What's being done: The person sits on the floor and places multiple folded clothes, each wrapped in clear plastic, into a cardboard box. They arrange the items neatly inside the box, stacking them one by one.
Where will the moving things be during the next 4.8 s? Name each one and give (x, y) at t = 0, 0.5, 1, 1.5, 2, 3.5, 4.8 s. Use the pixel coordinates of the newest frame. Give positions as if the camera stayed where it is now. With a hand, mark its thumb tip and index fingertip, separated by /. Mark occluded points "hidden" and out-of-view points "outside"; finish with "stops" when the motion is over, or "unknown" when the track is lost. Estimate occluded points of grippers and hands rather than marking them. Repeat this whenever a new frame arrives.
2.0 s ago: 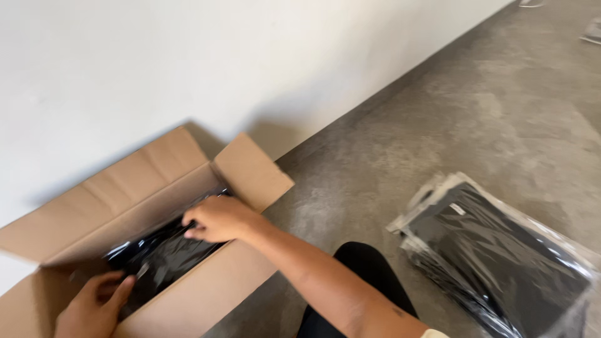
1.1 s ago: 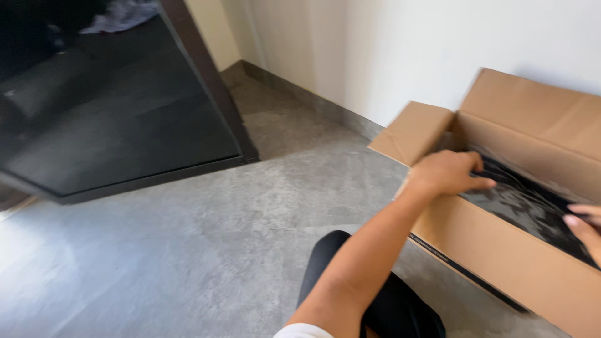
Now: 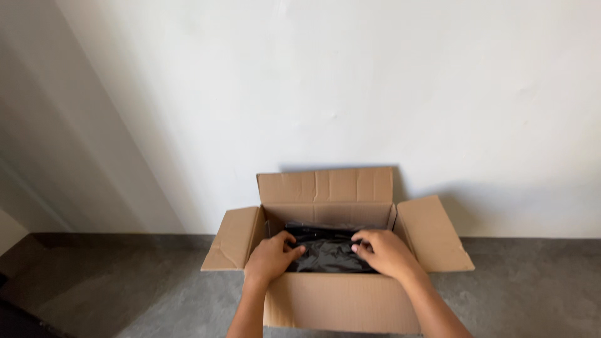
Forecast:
black folded garment in clear plastic bag: (421, 327) (421, 327) (421, 327) (421, 327) (421, 327) (488, 325) (492, 301)
left hand: (304, 250)/(295, 244) (302, 253)/(295, 248) (300, 230)/(294, 222) (265, 215)/(314, 201) (334, 232)/(352, 233) (423, 286)/(409, 282) (415, 257)/(422, 237)
right hand: (358, 249)/(351, 242) (359, 252)/(355, 244) (360, 230)/(355, 223) (435, 244)/(431, 200) (331, 276)/(332, 239) outside outside

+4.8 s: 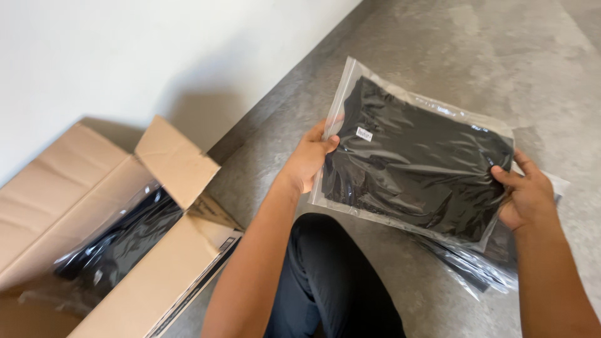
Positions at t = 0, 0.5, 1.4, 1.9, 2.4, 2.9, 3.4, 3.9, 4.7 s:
black folded garment in clear plastic bag: (416, 158) (510, 156) (257, 142) (262, 155) (267, 161) (266, 161) (264, 157) (264, 175) (264, 175)
black folded garment in clear plastic bag: (498, 249) (498, 249) hidden hidden hidden hidden hidden hidden (563, 266)
left hand: (337, 139)/(343, 116) (366, 134)/(389, 89) (193, 178)/(195, 139) (223, 160)/(227, 140) (242, 203)/(243, 155) (249, 197)/(261, 169) (254, 181)/(263, 172) (326, 135)/(326, 113) (482, 224)/(467, 205)
right hand: (493, 171)/(507, 148) outside (334, 104)/(332, 68) (309, 126)/(298, 112) (335, 178)/(303, 140) (318, 186)/(292, 166) (312, 177)/(294, 168) (367, 126)/(363, 102) outside

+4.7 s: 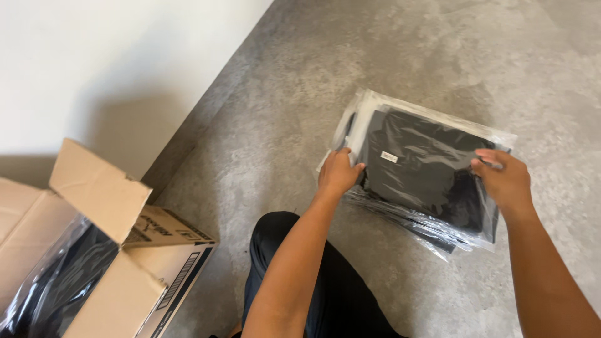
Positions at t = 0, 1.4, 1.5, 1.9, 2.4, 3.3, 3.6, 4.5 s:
black folded garment in clear plastic bag: (427, 169) (338, 169) (340, 167) (498, 154) (311, 109) (123, 184) (145, 192) (154, 199)
left hand: (363, 164)/(348, 151) (266, 176)/(270, 161) (267, 173)/(271, 159) (378, 130)/(404, 97) (197, 143)/(200, 98) (49, 265)/(14, 244) (72, 260)/(32, 229) (135, 271)/(115, 221)
right hand: (475, 162)/(476, 154) (382, 159)/(381, 137) (386, 161)/(389, 135) (591, 186)/outside (390, 101)/(395, 63) (161, 153)/(147, 119) (176, 155)/(166, 109) (209, 204)/(177, 196)

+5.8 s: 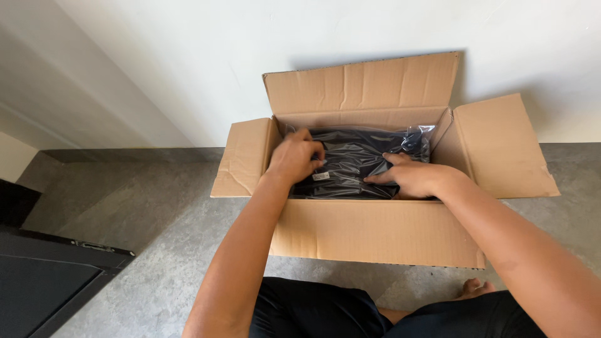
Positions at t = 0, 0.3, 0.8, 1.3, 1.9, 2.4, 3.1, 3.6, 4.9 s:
black folded garment in clear plastic bag: (357, 164) (355, 164) (358, 164) (227, 233) stops
black folded garment in clear plastic bag: outside outside outside outside outside outside (548, 242) (553, 254) outside
left hand: (322, 165)/(319, 160) (323, 182)/(330, 169) (324, 181)/(329, 167) (396, 162)/(389, 140) outside (461, 230)/(448, 204) (435, 220)/(443, 218) (464, 223)/(462, 215) outside
right hand: (391, 205)/(369, 181) (387, 199)/(371, 175) (389, 199)/(378, 168) (436, 172)/(427, 136) outside outside outside outside outside

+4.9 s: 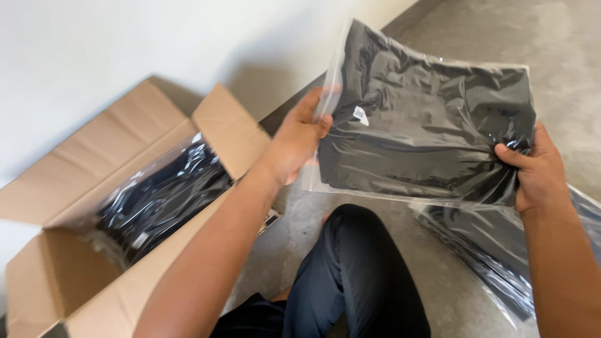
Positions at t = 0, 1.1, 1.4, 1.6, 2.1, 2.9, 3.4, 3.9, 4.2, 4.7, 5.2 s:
black folded garment in clear plastic bag: (424, 127) (110, 216) (122, 225) (117, 228) (152, 212) (172, 209) (169, 208) (171, 203) (173, 202) (164, 201) (164, 201)
left hand: (327, 119)/(340, 89) (91, 277)/(52, 238) (106, 258)/(68, 231) (131, 251)/(119, 215) (158, 273)/(141, 221) (163, 271)/(160, 214) (163, 268)/(154, 214) (160, 242)/(164, 230) (165, 242)/(165, 223) (251, 166)/(245, 152) (434, 180)/(427, 166)
right hand: (495, 148)/(513, 120) (209, 155)/(192, 124) (205, 157)/(184, 117) (197, 187)/(173, 180) (220, 214)/(204, 180) (242, 209)/(195, 190) (229, 199)/(194, 202) (222, 202)/(209, 198) (214, 188)/(204, 186) (288, 118)/(283, 109) (496, 182)/(493, 175)

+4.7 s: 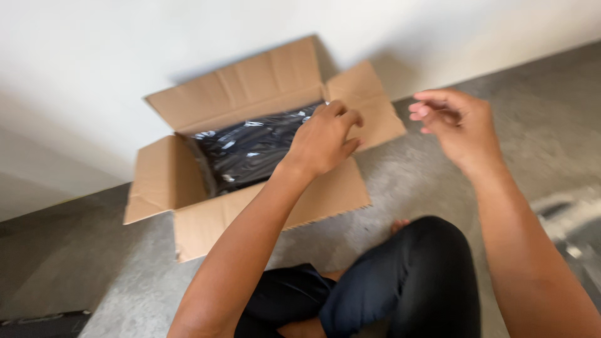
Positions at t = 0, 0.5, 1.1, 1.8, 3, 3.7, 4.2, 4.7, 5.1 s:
navy folded garment in clear plastic bag: hidden outside outside outside outside (491, 167) (257, 144) (248, 157) (253, 159)
left hand: (358, 142)/(357, 127) (539, 232)/(535, 216) (504, 243)/(507, 238) (507, 241)/(505, 241) (537, 217)/(535, 204) (394, 135)/(390, 83) (177, 168)/(148, 126) (204, 183)/(168, 145) (236, 200)/(232, 174)
right hand: (420, 109)/(417, 98) outside outside outside outside (570, 193)/(586, 150) (351, 123)/(348, 71) (312, 143)/(318, 90) (307, 174)/(284, 148)

